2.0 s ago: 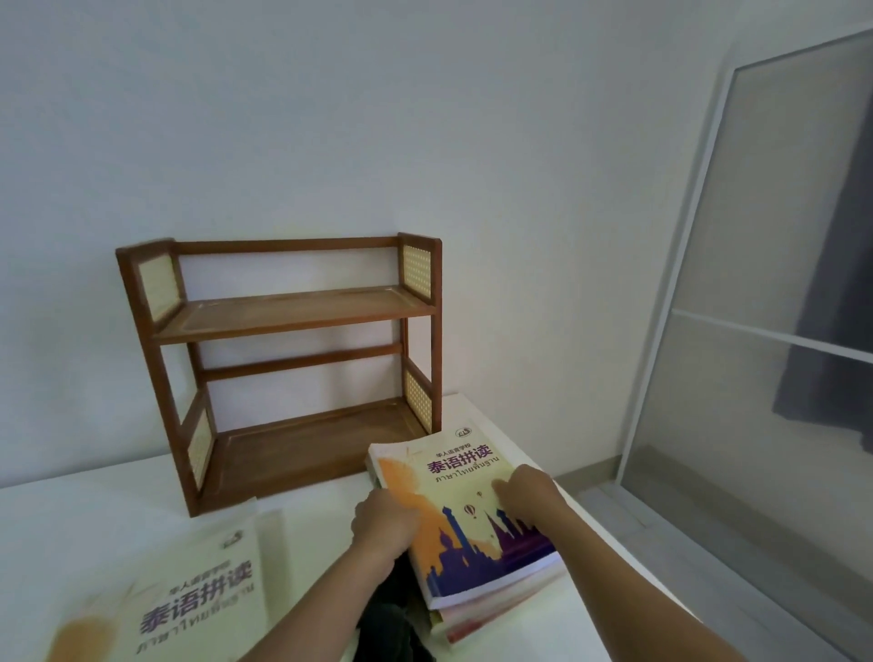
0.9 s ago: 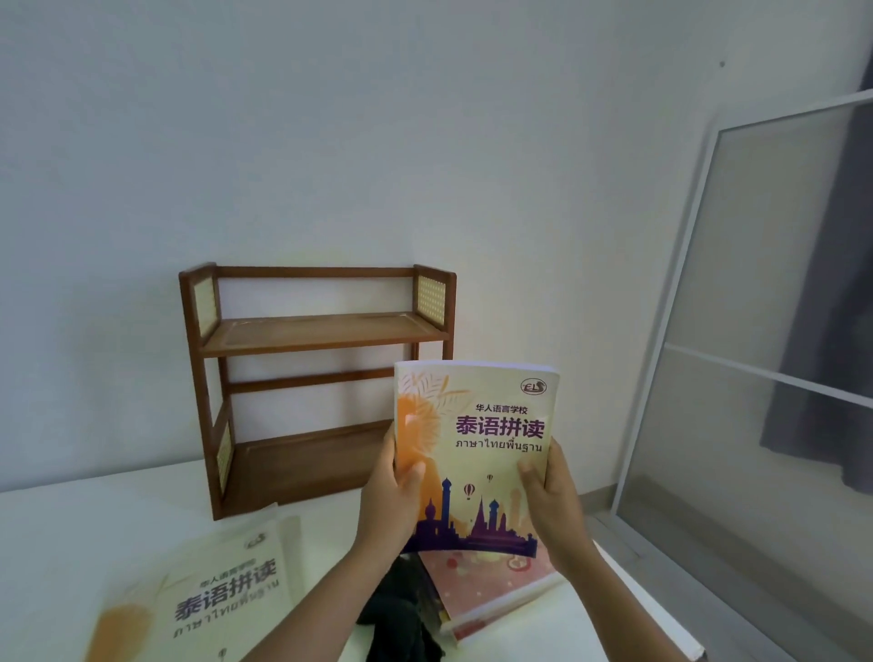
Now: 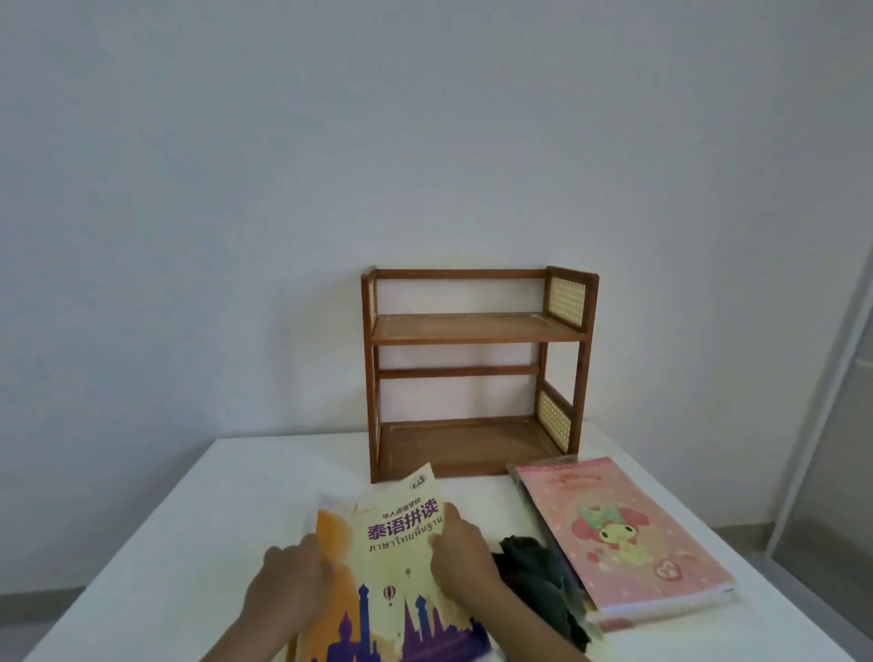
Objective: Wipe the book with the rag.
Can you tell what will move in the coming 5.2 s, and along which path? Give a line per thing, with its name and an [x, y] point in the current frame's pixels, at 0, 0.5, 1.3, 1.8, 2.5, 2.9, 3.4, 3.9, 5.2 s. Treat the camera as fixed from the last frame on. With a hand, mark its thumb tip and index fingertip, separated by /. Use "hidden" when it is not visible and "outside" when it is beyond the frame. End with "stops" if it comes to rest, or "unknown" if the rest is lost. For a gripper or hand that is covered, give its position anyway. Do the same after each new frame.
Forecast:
yellow and purple Thai textbook: [389, 576] [390, 588] outside outside outside outside outside hidden [377, 416]
yellow Thai textbook in plastic sleeve: [410, 545] [410, 545] [410, 545] [410, 545] [410, 545] [410, 545] [410, 545] hidden [379, 402]
pink My Melody notebook: [617, 528] [617, 528] [619, 519] [622, 446] [348, 562] [357, 611] [362, 601] [369, 582] [329, 568]
left hand: [330, 550]/[325, 554] [334, 557]/[323, 514] [570, 514]/[556, 515] [548, 451]/[542, 411] [304, 532]/[283, 477] [323, 592]/[313, 542] [347, 576]/[300, 527] [328, 551]/[330, 553] [343, 512]/[323, 469]
right hand: [431, 532]/[433, 517] [432, 542]/[451, 513] [658, 529]/[668, 529] [655, 462]/[651, 462] [434, 509]/[430, 481] [448, 566]/[441, 545] [425, 552]/[433, 544] [427, 536]/[432, 544] [423, 485]/[441, 451]

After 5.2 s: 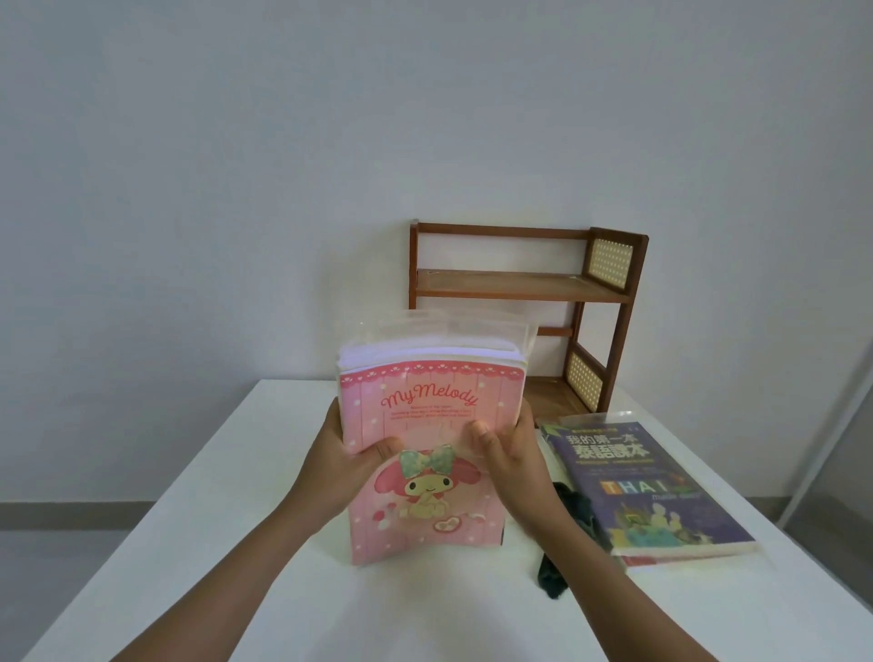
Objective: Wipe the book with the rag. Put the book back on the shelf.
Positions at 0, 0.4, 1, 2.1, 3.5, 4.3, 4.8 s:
yellow and purple Thai textbook: [431, 358] [430, 363] [469, 363] [417, 402] hidden [520, 290] [528, 289]
yellow Thai textbook in plastic sleeve: [434, 344] [433, 350] [475, 349] [416, 386] hidden [521, 300] [528, 299]
pink My Melody notebook: [428, 461] [425, 465] [421, 466] [419, 464] [528, 275] [520, 271] [528, 269]
left hand: [399, 440]/[381, 402] [411, 399]/[347, 296] [462, 395]/[439, 360] [341, 448]/[334, 438] [471, 281]/[463, 270] [468, 266]/[452, 278] [497, 304]/[477, 265]
right hand: [474, 421]/[489, 393] [468, 444]/[489, 407] [462, 495]/[478, 462] [490, 452]/[500, 429] [612, 275]/[610, 271] [579, 278]/[578, 271] [581, 282]/[602, 268]

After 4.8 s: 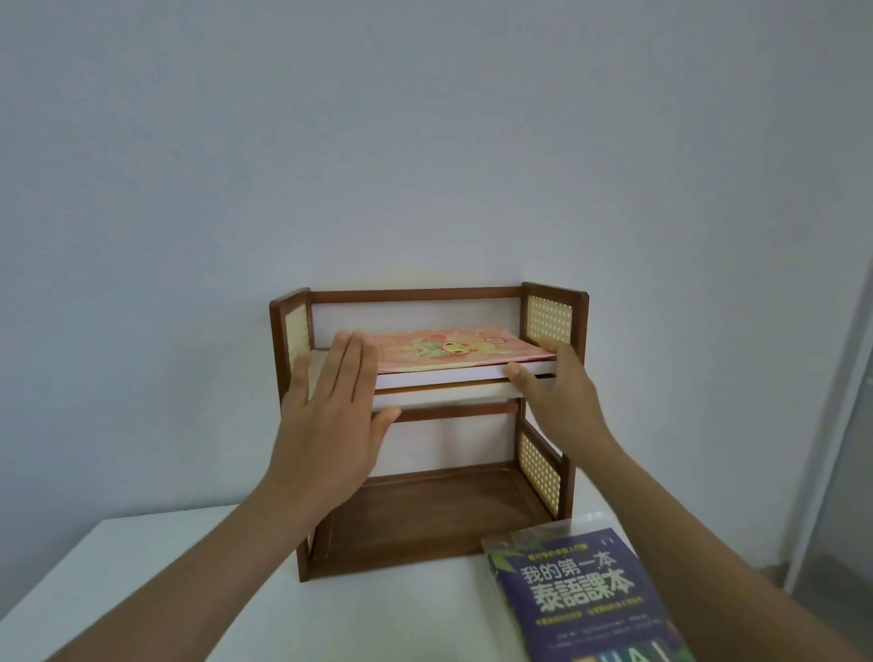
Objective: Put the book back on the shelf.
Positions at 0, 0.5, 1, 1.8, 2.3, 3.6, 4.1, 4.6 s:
yellow and purple Thai textbook: [439, 377] [440, 369] [436, 362] [434, 361] [438, 359] [421, 367] stops
yellow Thai textbook in plastic sleeve: [439, 393] [440, 384] [436, 375] [434, 374] [438, 371] [421, 383] stops
pink My Melody notebook: [439, 348] [440, 343] [428, 338] stops
purple THAI book bundle in plastic sleeves: [591, 614] [591, 614] [591, 614] [591, 614] [591, 614] [607, 659] [662, 656] [527, 487]
left hand: [394, 406]/[364, 350] [391, 397]/[359, 340] [397, 371]/[367, 333] [393, 349]/[357, 330] [397, 361]/[363, 320] [579, 614]/[508, 577] [571, 564]/[575, 566] [461, 436]/[456, 409]
right hand: [508, 361]/[535, 338] [491, 371]/[541, 327] [485, 358]/[521, 321] [495, 331]/[504, 355] [491, 355]/[514, 325] [606, 602]/[638, 579] [661, 569]/[679, 587] [586, 444]/[592, 428]

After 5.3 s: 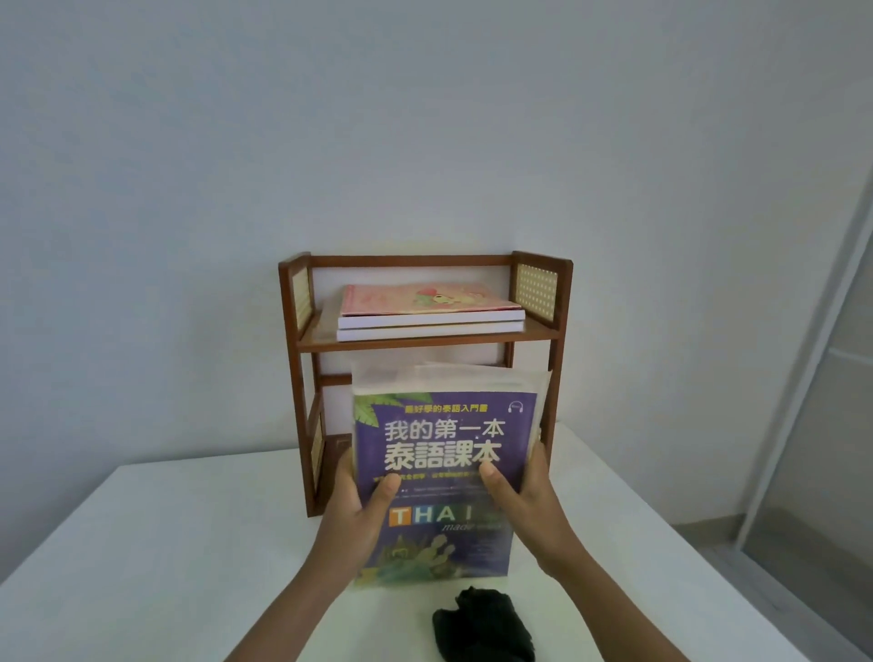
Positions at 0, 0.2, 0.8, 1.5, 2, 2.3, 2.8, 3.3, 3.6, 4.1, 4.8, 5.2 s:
purple THAI book bundle in plastic sleeves: [441, 480] [436, 473] [420, 480] [412, 480] [324, 464] [260, 498] [315, 533] [323, 541] [326, 541] [423, 473] [436, 484] [426, 478]
left hand: [397, 474]/[381, 447] [392, 466]/[375, 446] [384, 476]/[360, 454] [425, 428]/[416, 375] [275, 434]/[253, 412] [156, 502]/[149, 483] [241, 549]/[220, 543] [244, 565]/[220, 563] [242, 562]/[225, 562] [358, 487]/[353, 489] [400, 529]/[380, 469] [386, 522]/[369, 518]
right hand: [479, 460]/[502, 431] [474, 453]/[493, 429] [456, 468]/[481, 434] [456, 485]/[472, 455] [403, 543]/[418, 471] [358, 530]/[365, 490] [418, 485]/[422, 472] [421, 551]/[427, 509] [408, 543]/[432, 521] [511, 468]/[505, 465] [489, 511]/[497, 469] [498, 508]/[499, 464]

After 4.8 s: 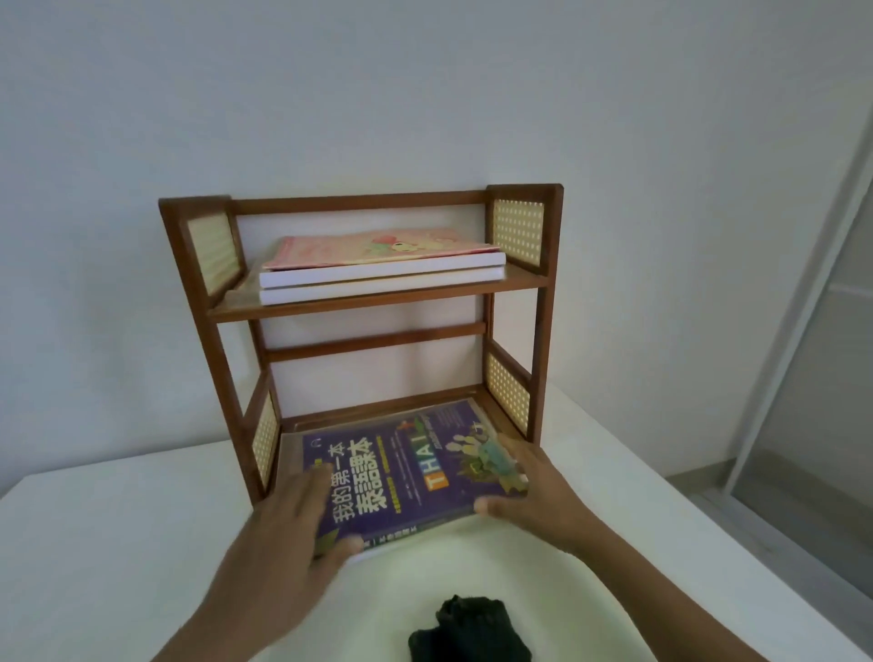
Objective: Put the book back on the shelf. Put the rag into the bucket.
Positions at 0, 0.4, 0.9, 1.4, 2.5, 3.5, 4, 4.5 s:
purple THAI book bundle in plastic sleeves: [405, 472] [396, 462] [395, 432] [393, 433] [381, 433] stops
dark green rag: [469, 633] [469, 633] [469, 633] [469, 633] outside [336, 604] outside hidden
left hand: [363, 531]/[336, 458] [350, 519]/[333, 512] [355, 478]/[340, 431] [352, 477]/[334, 435] outside [191, 534]/[227, 525] unknown
right hand: [473, 497]/[481, 445] [484, 488]/[484, 437] [470, 454]/[471, 416] [465, 457]/[473, 419] outside [309, 586]/[305, 544] outside unknown

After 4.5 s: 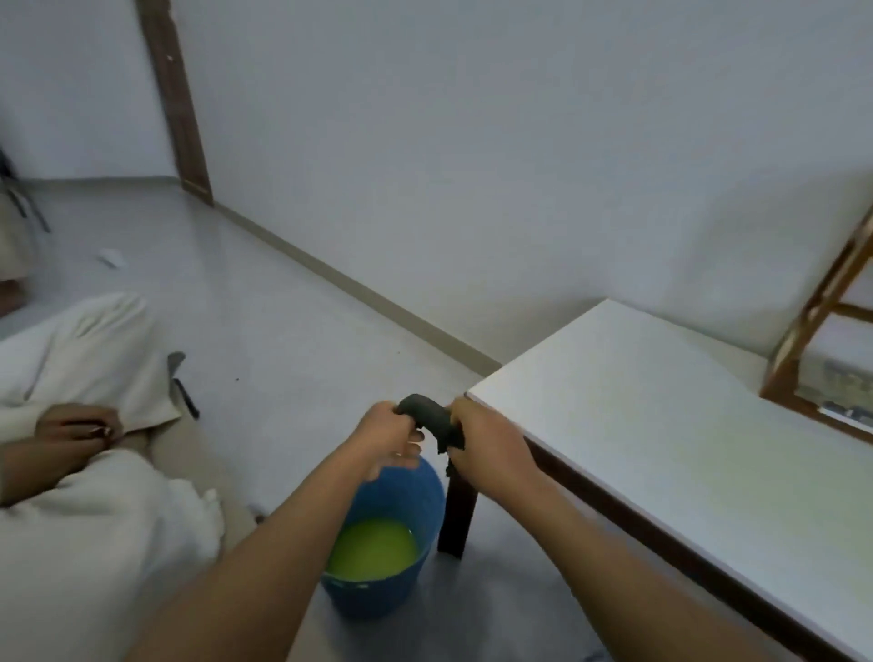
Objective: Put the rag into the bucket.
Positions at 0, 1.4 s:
dark green rag: [431, 419] [383, 595]
left hand: [417, 420]/[422, 423] [379, 586]/[373, 569]
right hand: [444, 444]/[448, 429] [397, 631]/[401, 601]

